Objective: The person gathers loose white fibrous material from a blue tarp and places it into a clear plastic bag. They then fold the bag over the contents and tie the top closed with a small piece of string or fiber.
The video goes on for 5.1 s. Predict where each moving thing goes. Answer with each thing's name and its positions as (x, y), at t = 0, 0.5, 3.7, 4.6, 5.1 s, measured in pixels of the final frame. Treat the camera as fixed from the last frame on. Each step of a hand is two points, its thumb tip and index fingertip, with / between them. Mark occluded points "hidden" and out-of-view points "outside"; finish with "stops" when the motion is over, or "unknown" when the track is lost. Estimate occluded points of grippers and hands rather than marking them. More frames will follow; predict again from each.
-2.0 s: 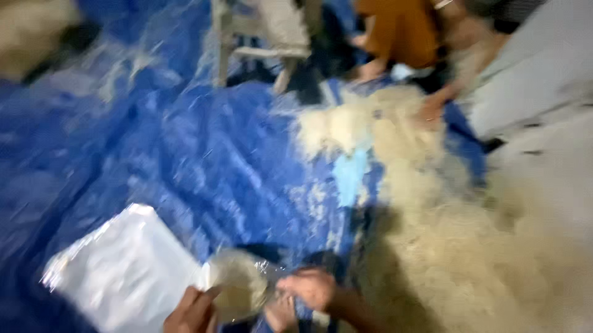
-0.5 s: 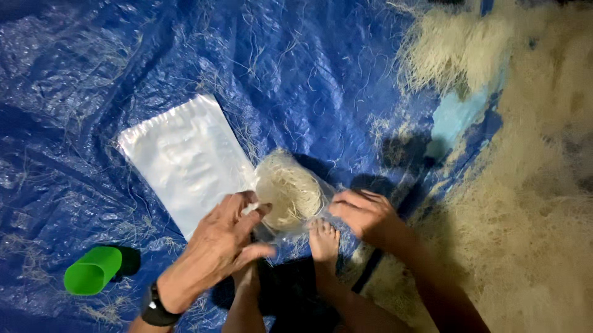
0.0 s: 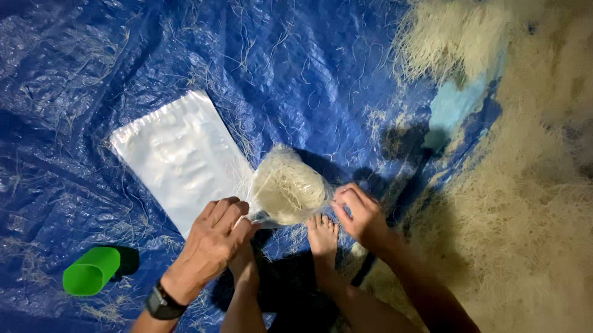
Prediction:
left hand: (259, 228)/(246, 229) (268, 206)/(278, 194) unknown
right hand: (335, 203)/(339, 205) (324, 204)/(326, 203) (303, 191)/(304, 196) (303, 203)/(300, 212) (293, 229)/(279, 217)

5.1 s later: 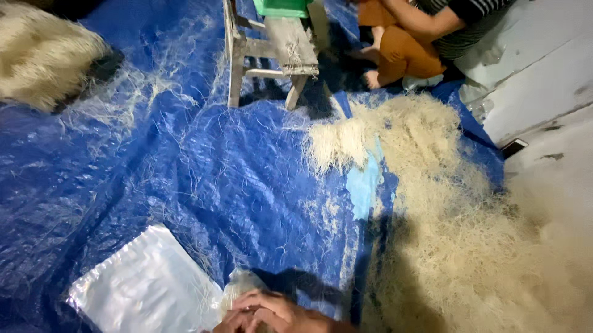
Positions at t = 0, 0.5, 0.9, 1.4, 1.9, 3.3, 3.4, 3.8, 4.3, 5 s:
clear plastic bag of white fibers: (242, 292) (246, 301) (241, 305) (243, 303) (237, 303) (249, 317) (249, 314) (248, 318) (244, 321) (242, 321)
left hand: (227, 303)/(223, 304) outside (256, 332)/outside (257, 323)/outside (238, 332)/(240, 320) outside outside/(251, 328) outside/(245, 332) outside outside
right hand: (254, 325)/(240, 318) (279, 329)/(284, 330) (266, 323)/outside outside (244, 311)/(224, 304) (255, 328)/(246, 327) (255, 328)/(248, 328) (257, 332)/(252, 325) (260, 332)/(260, 332) (251, 332)/(250, 327)

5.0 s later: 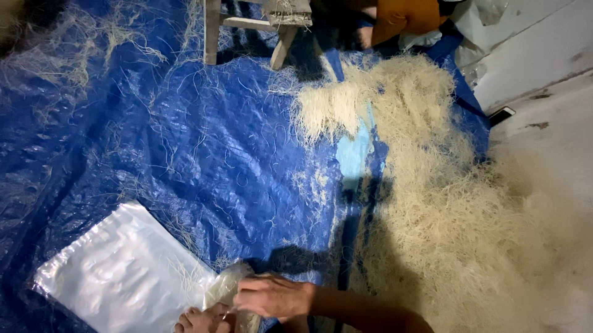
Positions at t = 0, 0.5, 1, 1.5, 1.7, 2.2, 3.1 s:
clear plastic bag of white fibers: (230, 296) (229, 294) (228, 288) (239, 294) (243, 290) (237, 307) (252, 293)
left hand: (234, 315)/(194, 314) (210, 312)/(217, 316) (227, 325)/(191, 314) (187, 311)/(194, 321) (191, 307)/(192, 317) (236, 330)/(187, 319) (241, 311)/(235, 288)
right hand: (240, 313)/(239, 307) (250, 297)/(249, 299) (253, 293)/(260, 296) (255, 301)/(255, 306) (258, 302)/(259, 303) (252, 312)/(253, 321) (253, 311)/(253, 315)

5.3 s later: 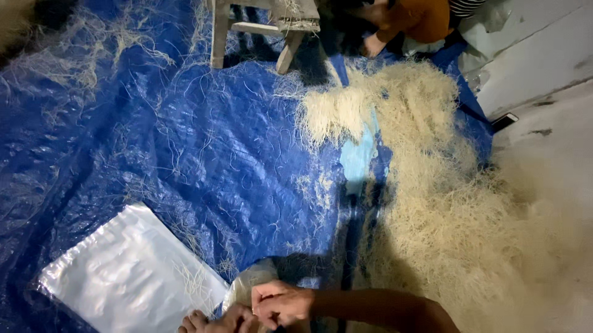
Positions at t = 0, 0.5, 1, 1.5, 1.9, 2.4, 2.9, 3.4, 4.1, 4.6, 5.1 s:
clear plastic bag of white fibers: (250, 292) (248, 297) (240, 300) (232, 318) (248, 307) (250, 306) stops
left hand: (253, 315)/(240, 325) (237, 324)/(237, 331) (216, 329)/outside (213, 325)/(205, 323) (237, 313)/(240, 314) (241, 309)/(246, 307) (251, 312)/(251, 317) (258, 316)/(254, 321) (265, 316)/(257, 319) (267, 318)/(261, 315) (256, 306)/(258, 301)
right hand: (265, 322)/(257, 318) (246, 320)/(253, 325) (222, 309)/(216, 309) (223, 307)/(217, 313) (245, 298)/(245, 302) (260, 296)/(260, 296) (269, 305)/(248, 293) (269, 314)/(250, 301) (274, 319)/(265, 307) (282, 314)/(266, 303) (262, 309)/(267, 300)

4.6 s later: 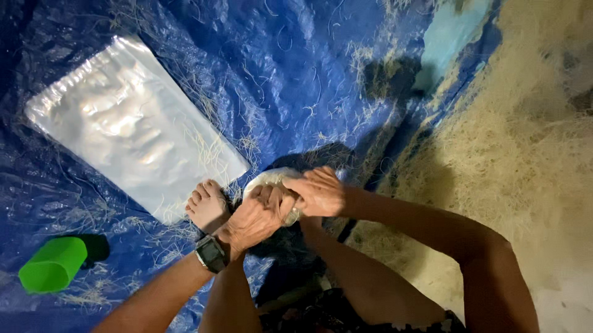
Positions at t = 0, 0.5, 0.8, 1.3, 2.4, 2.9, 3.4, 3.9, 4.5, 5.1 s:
clear plastic bag of white fibers: (275, 195) (275, 194) (278, 196) (269, 155) (256, 162) (255, 167) (268, 181) (293, 171) (277, 177) (272, 170)
left hand: (287, 209)/(281, 206) (276, 195)/(279, 191) (281, 200)/(276, 198) (275, 191)/(267, 182) (235, 193)/(240, 187) (262, 209)/(273, 208) (272, 222)/(280, 223) (262, 184)/(269, 191) (274, 223)/(272, 176) (262, 208)/(275, 201)
right hand: (302, 206)/(286, 190) (283, 202)/(290, 194) (288, 203)/(294, 199) (275, 180)/(277, 180) (261, 182)/(269, 182) (273, 182)/(272, 185) (284, 203)/(287, 209) (279, 212)/(272, 204) (275, 213)/(268, 212) (278, 192)/(278, 191)

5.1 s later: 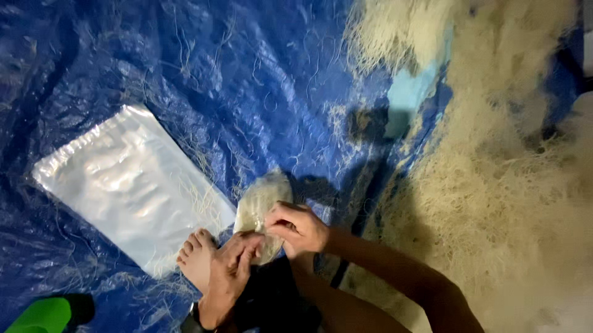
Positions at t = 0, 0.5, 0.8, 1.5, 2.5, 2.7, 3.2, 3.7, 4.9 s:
clear plastic bag of white fibers: (262, 213) (266, 212) (268, 215) (259, 214) (245, 230) (246, 240) (259, 239) (254, 234) (207, 267)
left hand: (254, 249)/(266, 242) (265, 248)/(265, 246) (271, 258)/(272, 250) (256, 250)/(252, 255) (216, 235)/(217, 225) (231, 237)/(234, 232) (247, 237)/(246, 236) (257, 243)/(255, 243) (200, 289)/(187, 259)
right hand: (268, 234)/(268, 232) (273, 237)/(258, 235) (275, 242)/(277, 244) (266, 244)/(275, 252) (234, 230)/(231, 227) (252, 235)/(241, 223) (258, 229)/(259, 228) (268, 228)/(264, 229) (283, 214)/(276, 206)

